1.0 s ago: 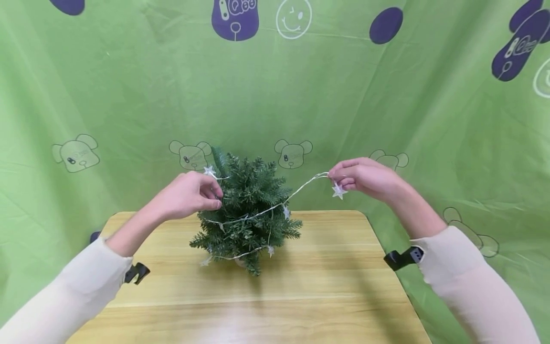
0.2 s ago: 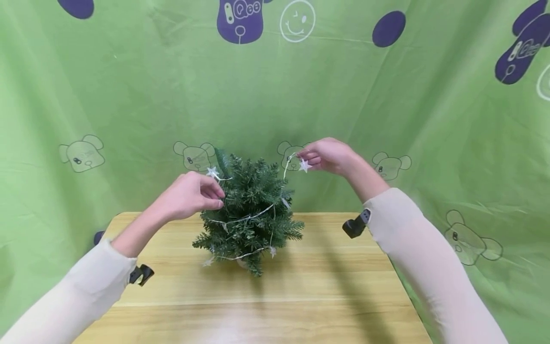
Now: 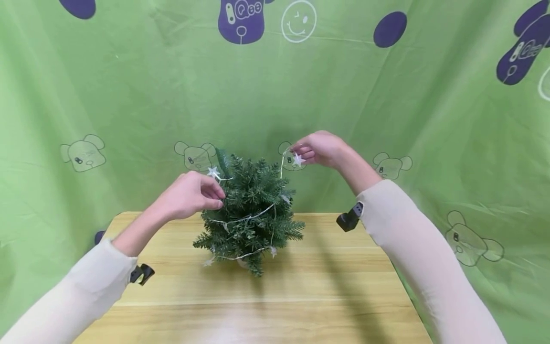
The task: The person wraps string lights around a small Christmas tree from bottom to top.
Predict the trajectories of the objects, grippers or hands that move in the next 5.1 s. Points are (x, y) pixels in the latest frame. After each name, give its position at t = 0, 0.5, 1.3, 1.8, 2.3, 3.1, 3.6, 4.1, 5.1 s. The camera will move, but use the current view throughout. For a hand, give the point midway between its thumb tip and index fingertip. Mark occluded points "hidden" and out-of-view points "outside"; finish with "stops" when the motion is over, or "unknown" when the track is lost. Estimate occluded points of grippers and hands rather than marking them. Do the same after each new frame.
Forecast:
right hand: (306, 149) (282, 150) (256, 159) (254, 171) (254, 174) (259, 175) stops

